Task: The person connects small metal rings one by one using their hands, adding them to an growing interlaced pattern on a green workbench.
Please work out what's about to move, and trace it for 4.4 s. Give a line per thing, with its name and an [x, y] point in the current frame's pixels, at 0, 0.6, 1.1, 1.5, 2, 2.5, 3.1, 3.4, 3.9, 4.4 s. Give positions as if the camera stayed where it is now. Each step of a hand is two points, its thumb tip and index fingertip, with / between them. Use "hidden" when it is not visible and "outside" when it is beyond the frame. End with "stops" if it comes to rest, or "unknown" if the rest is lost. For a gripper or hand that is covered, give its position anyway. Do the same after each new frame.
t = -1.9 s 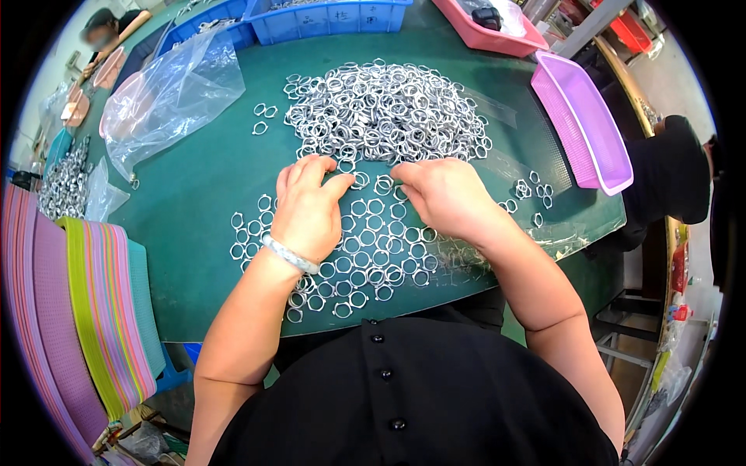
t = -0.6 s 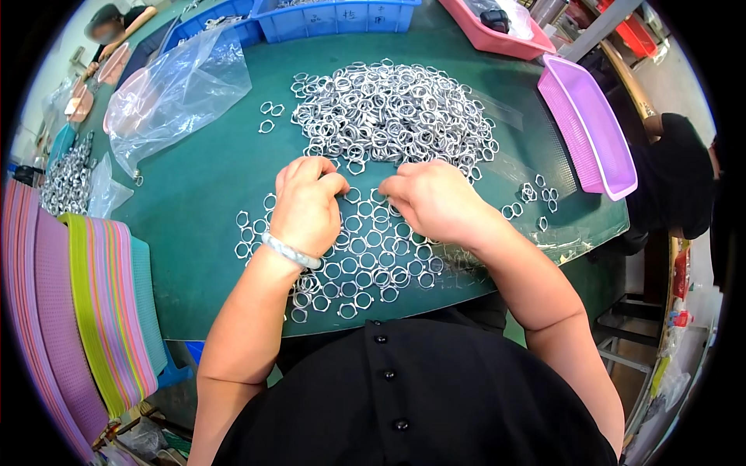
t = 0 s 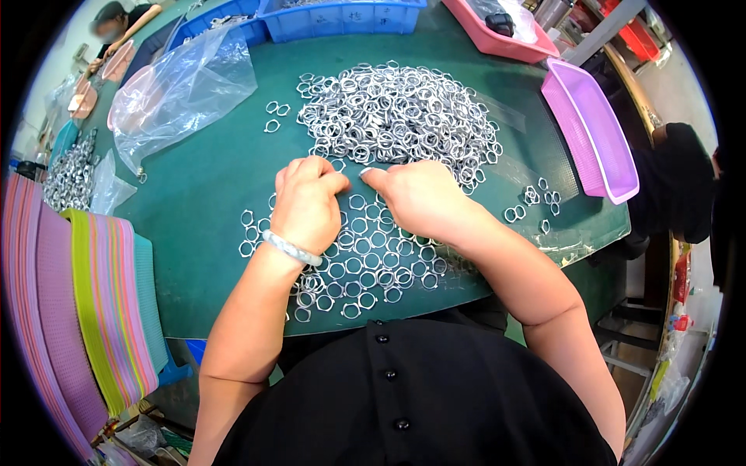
left hand: [323, 194]/[346, 184] [310, 188]/[335, 178] [311, 181]/[334, 165] [337, 190]/[343, 162] [331, 190]/[335, 171] [330, 198]/[333, 187] [311, 182]/[332, 168] [310, 183]/[330, 177] [314, 187]/[343, 176] [308, 185]/[331, 181]
right hand: [390, 195]/[377, 186] [380, 192]/[367, 175] [382, 185]/[370, 170] unknown

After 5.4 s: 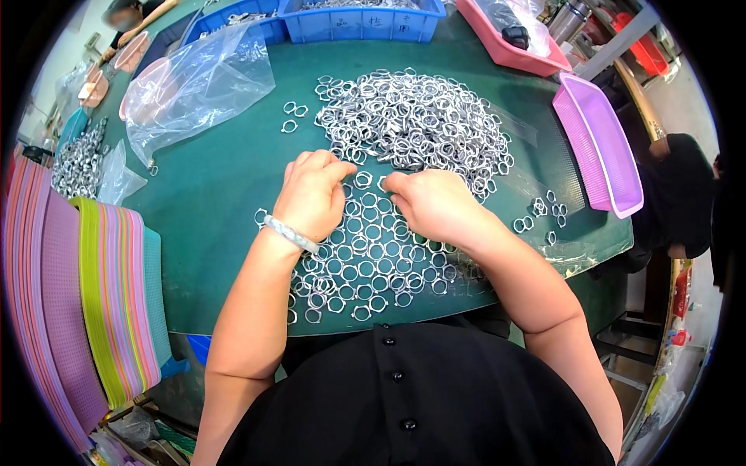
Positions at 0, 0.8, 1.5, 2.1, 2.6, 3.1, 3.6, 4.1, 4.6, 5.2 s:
left hand: [338, 185]/[353, 170] [339, 179]/[336, 164] [313, 180]/[331, 164] [320, 175]/[325, 169] [306, 168]/[304, 165] [285, 163]/[304, 156] [299, 167]/[323, 154] [306, 171]/[330, 157] [300, 166]/[318, 163] [303, 170]/[331, 149]
right hand: [400, 198]/[397, 195] [393, 197]/[384, 188] [374, 194]/[359, 170] [384, 185]/[369, 172] [391, 193]/[373, 178] [377, 188]/[361, 170] [373, 184]/[354, 168] [381, 185]/[367, 168] [367, 176]/[359, 159] [365, 186]/[350, 165]

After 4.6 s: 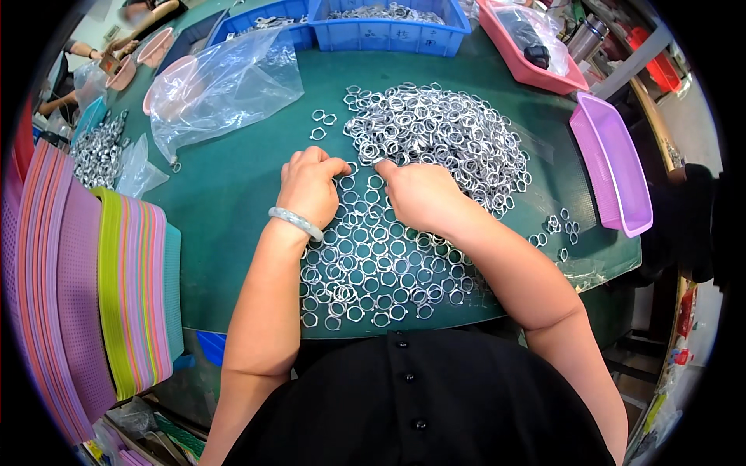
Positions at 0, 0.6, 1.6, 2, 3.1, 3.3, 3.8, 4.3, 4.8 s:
small silver metal ring: hidden hidden hidden hidden [366, 170] [365, 171] [381, 176] [389, 185] [394, 185]
left hand: [325, 173]/[343, 171] [327, 178]/[356, 158] [342, 173]/[352, 150] [350, 180]/[355, 158] [347, 181]/[354, 166] [345, 181]/[352, 168] [370, 181]/[375, 168] [385, 189]/[393, 179] [386, 195]/[390, 185]
right hand: [390, 187]/[382, 170] [388, 197]/[374, 176] [385, 192]/[373, 165] [395, 189]/[373, 176] [392, 175]/[387, 175] [392, 178]/[389, 181] [385, 184]/[382, 186] [395, 197]/[390, 189] [398, 197]/[397, 189]

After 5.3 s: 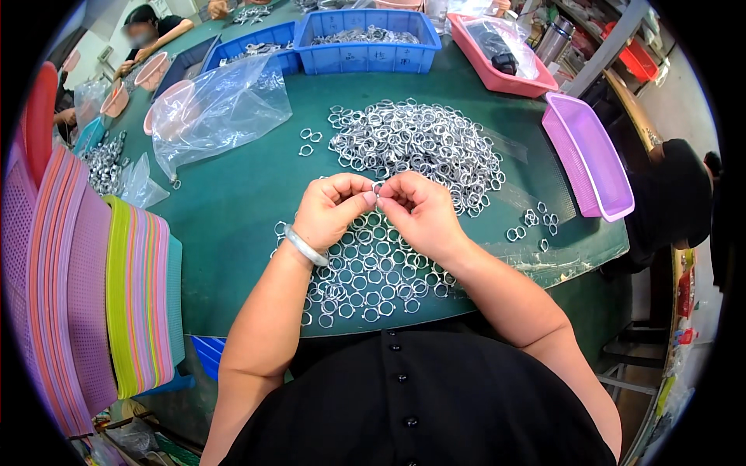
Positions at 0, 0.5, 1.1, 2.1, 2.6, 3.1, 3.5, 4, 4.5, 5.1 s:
small silver metal ring: hidden hidden hidden [443, 225] [443, 225] [478, 210] [486, 217] [484, 216] [485, 221] [481, 222]
small silver metal ring: hidden hidden hidden [436, 221] [436, 221] [469, 217] [482, 237] [483, 238] [475, 244] hidden
left hand: [372, 195]/[376, 191] [368, 190]/[377, 184] [372, 191]/[377, 181] [352, 191]/[357, 187] [359, 197]/[363, 189] [432, 266]/[442, 231] [434, 288]/[448, 259] [455, 272]/[469, 243] [464, 270]/[473, 244] [468, 261]/[469, 247]
right hand: [379, 202]/[382, 195] [375, 199]/[377, 195] [378, 194]/[377, 189] [514, 225]/[514, 208] [546, 212]/[547, 196] [479, 235]/[470, 222] [501, 241]/[491, 235] [504, 229]/[494, 211] [496, 233]/[490, 220] [484, 228]/[484, 215]

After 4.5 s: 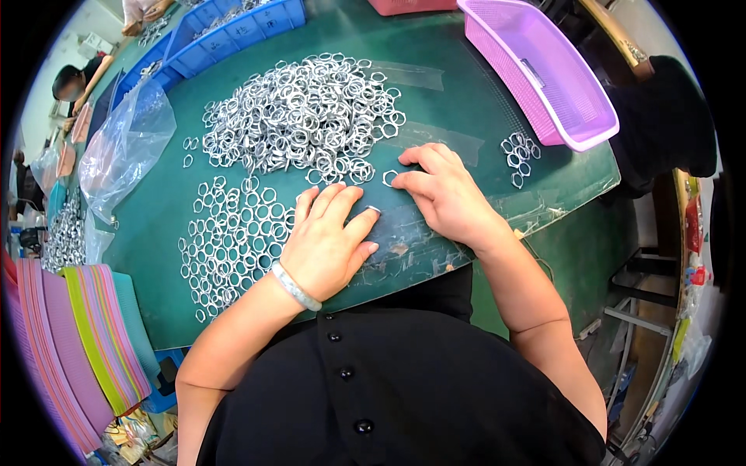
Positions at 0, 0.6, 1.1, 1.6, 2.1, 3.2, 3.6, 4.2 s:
small silver metal ring: [390, 178] [390, 179] [382, 196] [368, 209] [373, 212] [382, 219] [380, 222] [362, 214]
left hand: [370, 245]/[374, 212] [368, 235]/[368, 217] [356, 215]/[356, 199] [357, 212]/[359, 212] [370, 214]/[367, 216] [373, 221]/[367, 225] [373, 221]/[368, 226] [350, 212]/[351, 219]
right hand: [411, 189]/[397, 176] [396, 185]/[391, 170] [386, 198]/[387, 178] [373, 209]/[366, 186] [376, 208]/[369, 188] [383, 215]/[373, 197] [383, 218]/[373, 201] [369, 212]/[363, 219]

